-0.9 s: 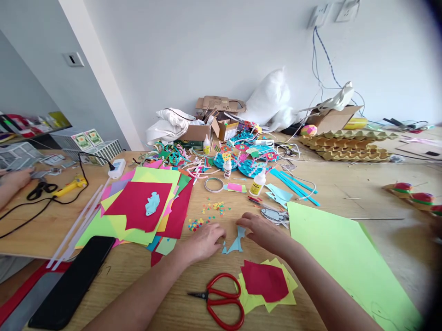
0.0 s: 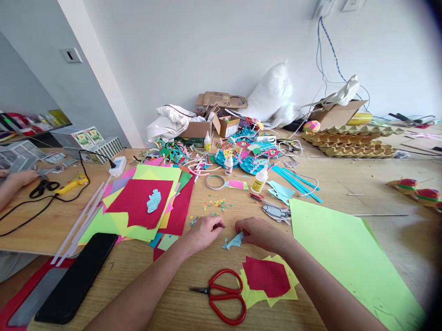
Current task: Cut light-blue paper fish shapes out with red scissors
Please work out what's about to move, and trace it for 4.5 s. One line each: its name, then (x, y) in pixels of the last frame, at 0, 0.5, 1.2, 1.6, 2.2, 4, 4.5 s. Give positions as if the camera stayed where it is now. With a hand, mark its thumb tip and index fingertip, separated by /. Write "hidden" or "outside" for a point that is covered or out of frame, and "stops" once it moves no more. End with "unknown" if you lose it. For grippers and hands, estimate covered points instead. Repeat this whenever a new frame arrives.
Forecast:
light-blue paper scraps: (235, 240) (239, 237) (224, 226) (218, 223) (213, 210) (215, 213) (217, 217)
left hand: (219, 229)/(225, 231) (227, 227)/(229, 228) (221, 234)/(225, 216) (221, 228)/(222, 230) (212, 212)/(210, 216) (215, 214)/(213, 219) (219, 218)/(215, 224)
right hand: (246, 239)/(239, 240) (251, 239)/(248, 241) (234, 230)/(231, 233) (227, 226)/(221, 230) (226, 224)/(223, 224) unknown

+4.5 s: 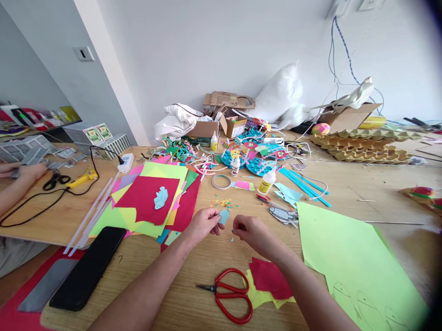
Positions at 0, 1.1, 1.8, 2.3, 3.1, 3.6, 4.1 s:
light-blue paper scraps: (224, 216) (229, 224) (227, 222) (225, 216) (227, 223) (228, 222) (238, 229)
left hand: (226, 217)/(222, 223) (235, 227)/(230, 231) (233, 225)/(230, 229) (226, 221)/(223, 224) (235, 226)/(230, 229) (233, 226)/(229, 230) (242, 231)/(237, 235)
right hand: (231, 228)/(231, 229) (236, 222)/(235, 225) (232, 222)/(227, 228) (227, 237)/(226, 232) (233, 223)/(229, 228) (233, 226)/(232, 228) (243, 230)/(245, 236)

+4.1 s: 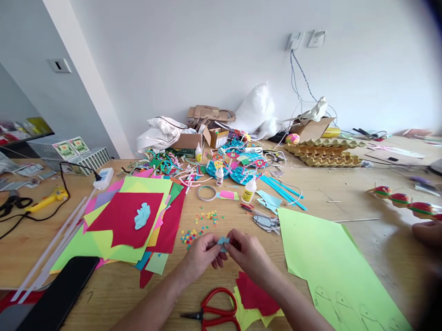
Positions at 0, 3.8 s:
lime-green sheet with fish drawings: (331, 268) (309, 233)
left hand: (227, 245)/(223, 250) (252, 285)/(278, 274)
right hand: (228, 244)/(230, 250) (393, 192)/(396, 190)

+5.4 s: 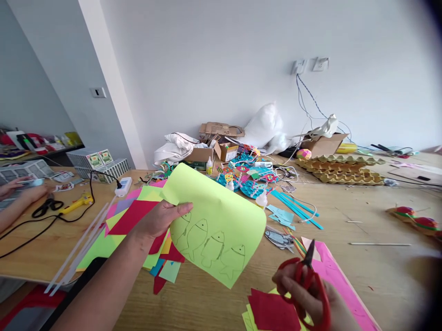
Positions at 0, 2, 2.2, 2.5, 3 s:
red-handled scissors: (308, 283) (273, 278) (270, 274) (268, 272) (265, 275)
lime-green sheet with fish drawings: (215, 221) (217, 209) stops
left hand: (192, 203)/(199, 197) (196, 207)/(199, 203) (199, 207)/(201, 205) (202, 207)/(205, 199) (203, 208)/(209, 197)
right hand: (279, 274)/(282, 288) (252, 268)/(252, 286) (247, 262)/(244, 277) (244, 263)/(246, 279) (243, 265)/(258, 291)

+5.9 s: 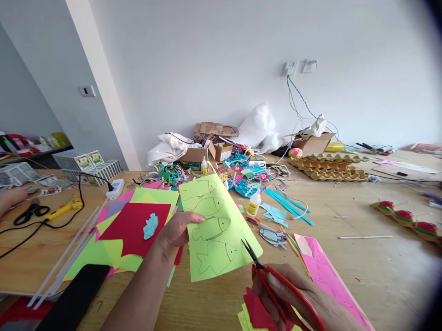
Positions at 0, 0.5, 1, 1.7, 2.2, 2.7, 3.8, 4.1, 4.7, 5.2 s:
red-handled scissors: (278, 287) (275, 286) (271, 282) (269, 274) (274, 275) (275, 273) (295, 280) (301, 282) (289, 280) (276, 265)
lime-green sheet with fish drawings: (217, 226) (218, 226) (219, 228) (223, 218) (228, 222) (231, 225) (226, 221) stops
left hand: (204, 219)/(209, 218) (203, 217)/(213, 210) (210, 223)/(219, 213) (220, 223)/(225, 212) (221, 227)/(228, 217) (225, 233)/(233, 216) (219, 231)/(227, 216) (218, 232)/(226, 213) (219, 231)/(227, 217) (220, 233)/(229, 217)
right hand: (262, 270)/(258, 298) (262, 272)/(254, 297) (258, 260)/(246, 284) (256, 252)/(248, 279) (268, 261)/(252, 275) (264, 258)/(255, 281) unknown

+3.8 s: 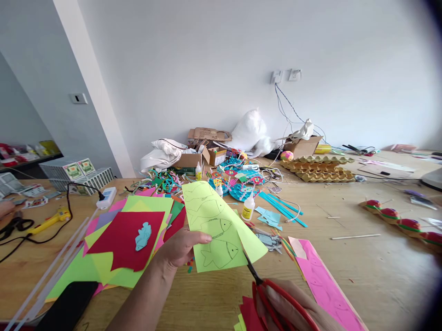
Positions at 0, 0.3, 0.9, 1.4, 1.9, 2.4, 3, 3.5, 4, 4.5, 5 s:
red-handled scissors: (286, 286) (292, 288) (281, 287) (267, 271) (266, 267) (265, 268) (266, 267) (261, 270) (257, 276) stops
lime-green sheet with fish drawings: (218, 227) (216, 227) (215, 227) (217, 229) (225, 233) (224, 235) (224, 235) (225, 238) (217, 245) (221, 250) (222, 253)
left hand: (212, 239)/(220, 223) (211, 239)/(219, 219) (211, 238)/(220, 223) (212, 241)/(222, 223) (218, 247)/(230, 236) (217, 249)/(230, 233) (216, 253)/(232, 236) (214, 249)/(228, 231) (212, 231)/(216, 215) (214, 236)/(221, 221) (214, 240)/(224, 224)

